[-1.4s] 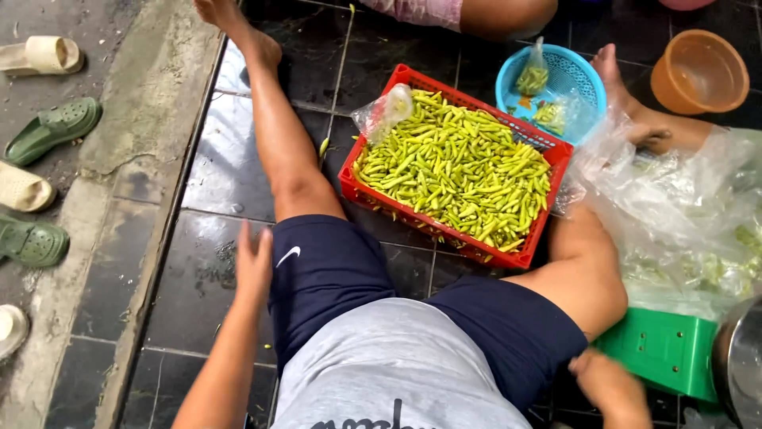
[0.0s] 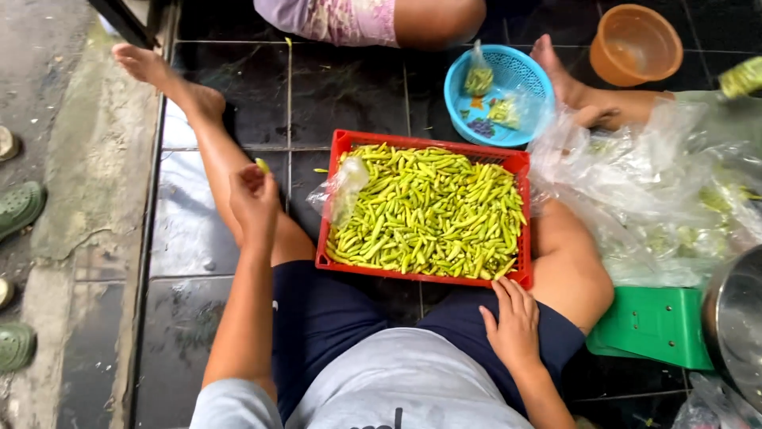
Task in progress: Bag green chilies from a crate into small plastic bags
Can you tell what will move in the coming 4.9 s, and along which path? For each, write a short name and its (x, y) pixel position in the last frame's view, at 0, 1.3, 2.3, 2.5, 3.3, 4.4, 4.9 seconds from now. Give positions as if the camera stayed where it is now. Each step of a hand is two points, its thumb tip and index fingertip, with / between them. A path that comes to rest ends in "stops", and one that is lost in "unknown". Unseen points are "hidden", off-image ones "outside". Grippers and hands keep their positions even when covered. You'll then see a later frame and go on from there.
small clear plastic bag: (341, 188) (323, 226) (411, 277) (419, 268) (419, 263) (428, 271) (401, 237)
left hand: (271, 171)/(263, 168) (300, 220)/(312, 216) (382, 263)/(383, 243) (402, 285)/(402, 231) (404, 278)/(404, 229) (422, 278)/(423, 256) (407, 250)/(393, 205)
right hand: (479, 307)/(490, 281) (393, 317)/(396, 316) (422, 292)/(425, 293) (410, 291)/(415, 284) (440, 260)/(445, 249) (426, 275)/(425, 260) (460, 205)/(456, 193)

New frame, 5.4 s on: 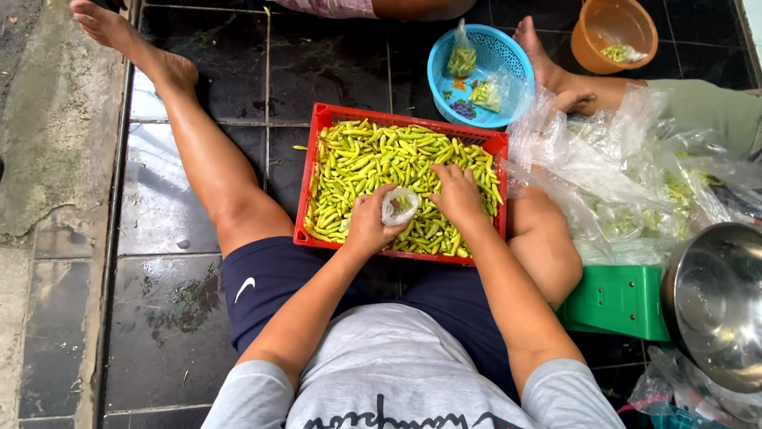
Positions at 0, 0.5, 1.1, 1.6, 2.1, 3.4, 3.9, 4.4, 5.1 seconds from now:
small clear plastic bag: (399, 206) (396, 204) (386, 205) (385, 206) (382, 209) (395, 209) stops
right hand: (433, 196)/(433, 168) (418, 186)/(412, 174) (402, 212)/(399, 207) (405, 211)/(381, 197) (397, 207)/(374, 187) (424, 196)/(422, 185) (402, 209)/(399, 201) (413, 201)/(413, 190) (401, 208)/(399, 202)

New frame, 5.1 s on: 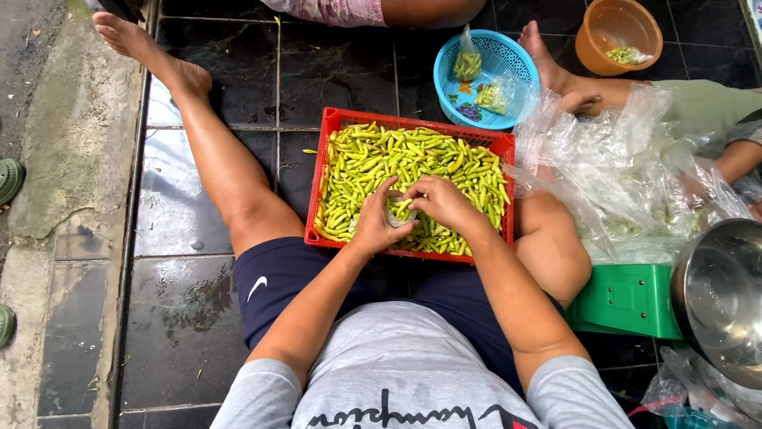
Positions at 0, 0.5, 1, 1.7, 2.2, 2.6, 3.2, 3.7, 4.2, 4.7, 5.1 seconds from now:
small clear plastic bag: (399, 212) (396, 216) (397, 209) (396, 205) (388, 190) (399, 209) (403, 195) (393, 199) (394, 197) (386, 191) (385, 189)
left hand: (415, 225)/(396, 177) (401, 211)/(385, 209) (400, 204)/(386, 198) (387, 187)/(387, 185) (374, 178)/(371, 172) (393, 200)/(388, 193) (395, 181)/(394, 181) (388, 178)/(390, 179) (396, 181)/(387, 179) (392, 185)/(381, 177) (389, 189)/(378, 176)
right hand: (409, 207)/(407, 201) (404, 208)/(401, 196) (403, 203)/(403, 187) (396, 196)/(389, 187) (411, 237)/(409, 188) (418, 211)/(411, 188) (429, 184)/(427, 170) (404, 196)/(397, 185) (404, 203)/(390, 188) (399, 195)/(388, 168) (397, 183)/(396, 176)

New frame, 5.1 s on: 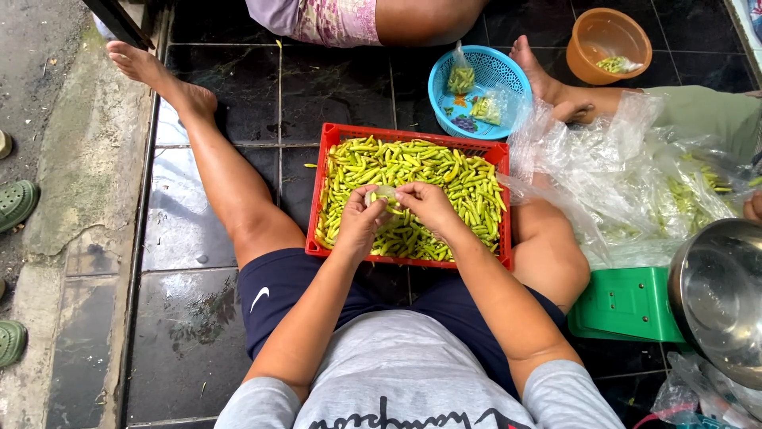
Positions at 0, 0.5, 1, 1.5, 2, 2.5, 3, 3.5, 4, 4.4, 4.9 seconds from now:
small clear plastic bag: (386, 200) (386, 190) (405, 174) (419, 183) (434, 214) (432, 203) (445, 226) (429, 220) (418, 225) (424, 233) (407, 228)
left hand: (389, 199)/(378, 187) (384, 174)/(366, 146) (380, 170)/(358, 124) (417, 244)/(416, 223) (408, 267)/(400, 239) (420, 250)/(396, 197) (396, 213)/(433, 226) (410, 236)/(413, 240) (417, 250)/(415, 232) (412, 224)/(384, 180) (405, 219)/(385, 172)
right hand: (397, 194)/(396, 187) (410, 179)/(410, 168) (432, 152)/(435, 140) (424, 183)/(450, 126) (465, 167)/(468, 147) (422, 191)/(415, 206) (405, 212)/(401, 231) (421, 236)/(420, 234) (415, 230)/(409, 224) (412, 212)/(414, 214) (418, 233)/(430, 190)

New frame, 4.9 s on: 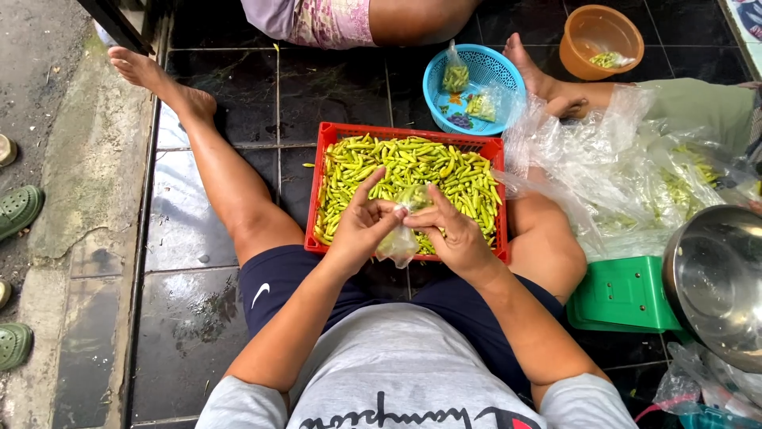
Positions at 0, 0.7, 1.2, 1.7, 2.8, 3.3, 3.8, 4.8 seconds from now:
small clear plastic bag: (405, 223) (405, 231) (409, 267) (464, 151) (445, 92) stops
small clear plastic bag: hidden hidden hidden hidden (439, 200) (404, 196) (396, 204) (405, 235)
left hand: (402, 214)/(382, 169) (406, 223)/(404, 203) (417, 234)/(407, 207) (397, 220)/(386, 189) (429, 217)/(422, 213) (413, 251)/(407, 242) (408, 245)/(408, 246) (405, 259)/(400, 243)
right hand: (415, 227)/(426, 183) (407, 222)/(414, 222) (418, 267)/(408, 234) (477, 163)/(477, 143) (443, 240)/(443, 209) (428, 242)/(431, 237) (424, 244)/(425, 244) (424, 247)/(426, 250)

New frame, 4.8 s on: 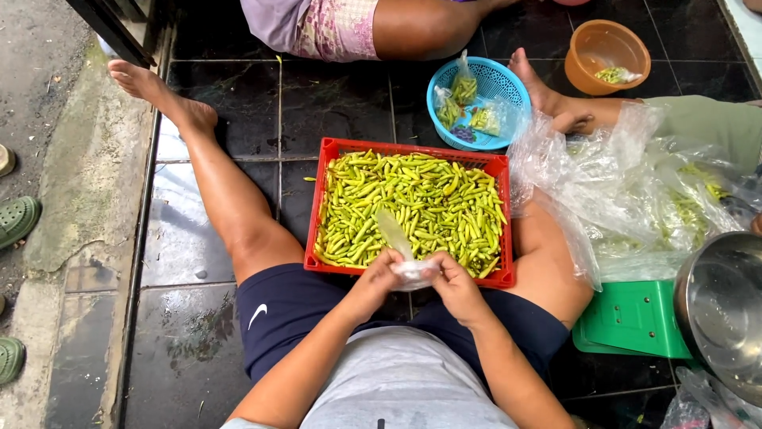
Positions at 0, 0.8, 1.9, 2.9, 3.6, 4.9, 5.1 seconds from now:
small clear plastic bag: (405, 256) (415, 273) (403, 262) (386, 231) (390, 233) stops
left hand: (405, 282)/(400, 265) (401, 272)/(402, 254) (420, 285)/(419, 237) (407, 237)/(384, 213) (412, 243)/(389, 217) (412, 244)/(387, 210) (414, 246)/(388, 209)
right hand: (424, 269)/(427, 272) (423, 276)/(428, 258) (407, 268)/(400, 267) (407, 237)/(412, 210) (419, 214)/(415, 201) (411, 221)/(410, 205) (417, 242)/(427, 211)

